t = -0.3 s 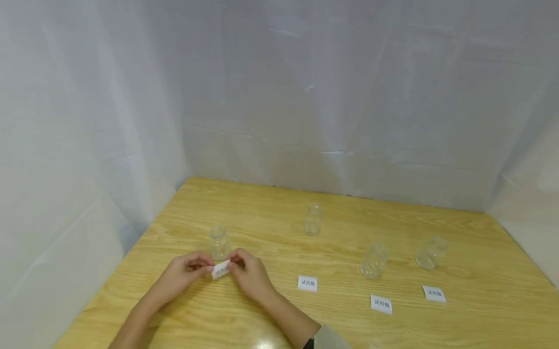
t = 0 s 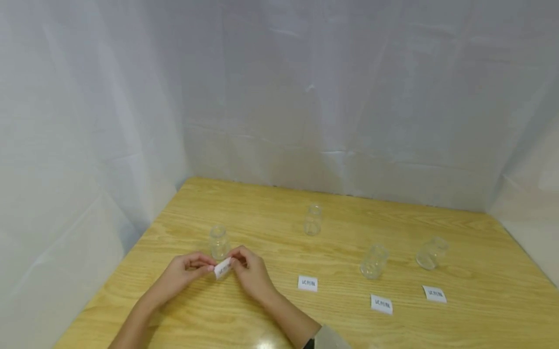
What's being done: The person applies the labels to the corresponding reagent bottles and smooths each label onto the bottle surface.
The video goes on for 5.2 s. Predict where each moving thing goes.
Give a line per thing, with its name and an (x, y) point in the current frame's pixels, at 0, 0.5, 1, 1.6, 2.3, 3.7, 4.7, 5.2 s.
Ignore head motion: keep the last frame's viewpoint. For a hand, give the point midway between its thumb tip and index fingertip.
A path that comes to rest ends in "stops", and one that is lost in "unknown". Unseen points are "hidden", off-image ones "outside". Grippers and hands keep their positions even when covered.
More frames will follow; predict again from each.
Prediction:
glossy label backing paper: hidden hidden hidden hidden hidden (205, 267) (196, 283) (200, 287)
left hand: (210, 262) (210, 265) (211, 267) (210, 266) (210, 266) (194, 260) (183, 273) (187, 269)
right hand: (224, 256) (224, 256) (222, 256) (214, 267) (217, 267) (221, 264) (226, 262) (226, 262)

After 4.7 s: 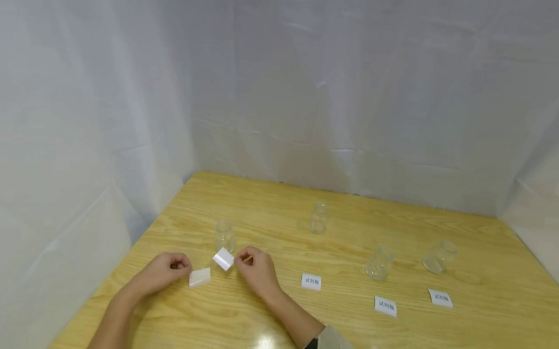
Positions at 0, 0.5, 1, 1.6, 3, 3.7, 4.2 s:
left hand: (188, 266) (192, 263) (219, 261) (222, 262) (210, 240) stops
right hand: (231, 257) (230, 257) (231, 257) (223, 258) (228, 249) stops

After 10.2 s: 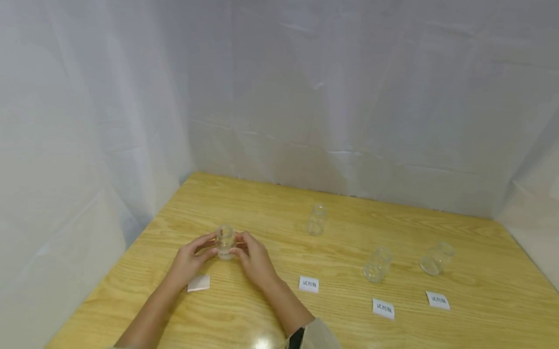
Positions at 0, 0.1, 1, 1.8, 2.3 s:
right hand: (226, 242) (226, 242) (224, 242) (228, 241) (238, 239)

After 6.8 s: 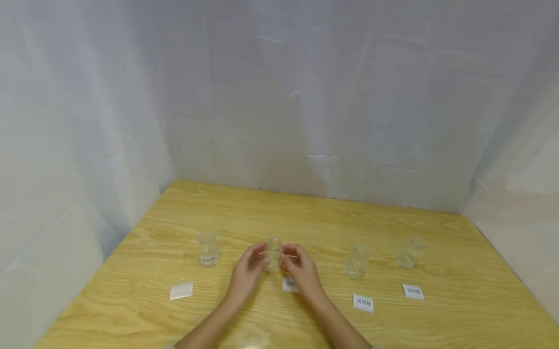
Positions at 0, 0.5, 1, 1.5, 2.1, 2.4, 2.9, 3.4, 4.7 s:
left hand: (262, 248) (261, 249) (259, 248) (274, 276) (279, 279) stops
right hand: (275, 249) (274, 249) (276, 250) (291, 272) (292, 281) (291, 281) (292, 278) (293, 274) (278, 282)

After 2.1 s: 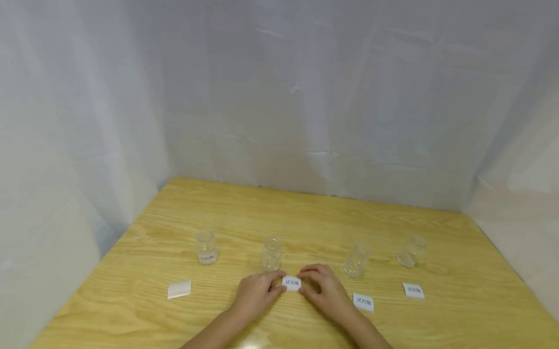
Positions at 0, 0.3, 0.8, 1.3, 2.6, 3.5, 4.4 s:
glossy label backing paper: hidden hidden hidden hidden hidden (278, 280) (255, 281)
left hand: (279, 278) (278, 279) (280, 280) (278, 278) (278, 280) (269, 273) (241, 272)
right hand: (291, 280) (291, 280) (292, 277) (292, 273) (277, 281) (285, 276) (285, 277)

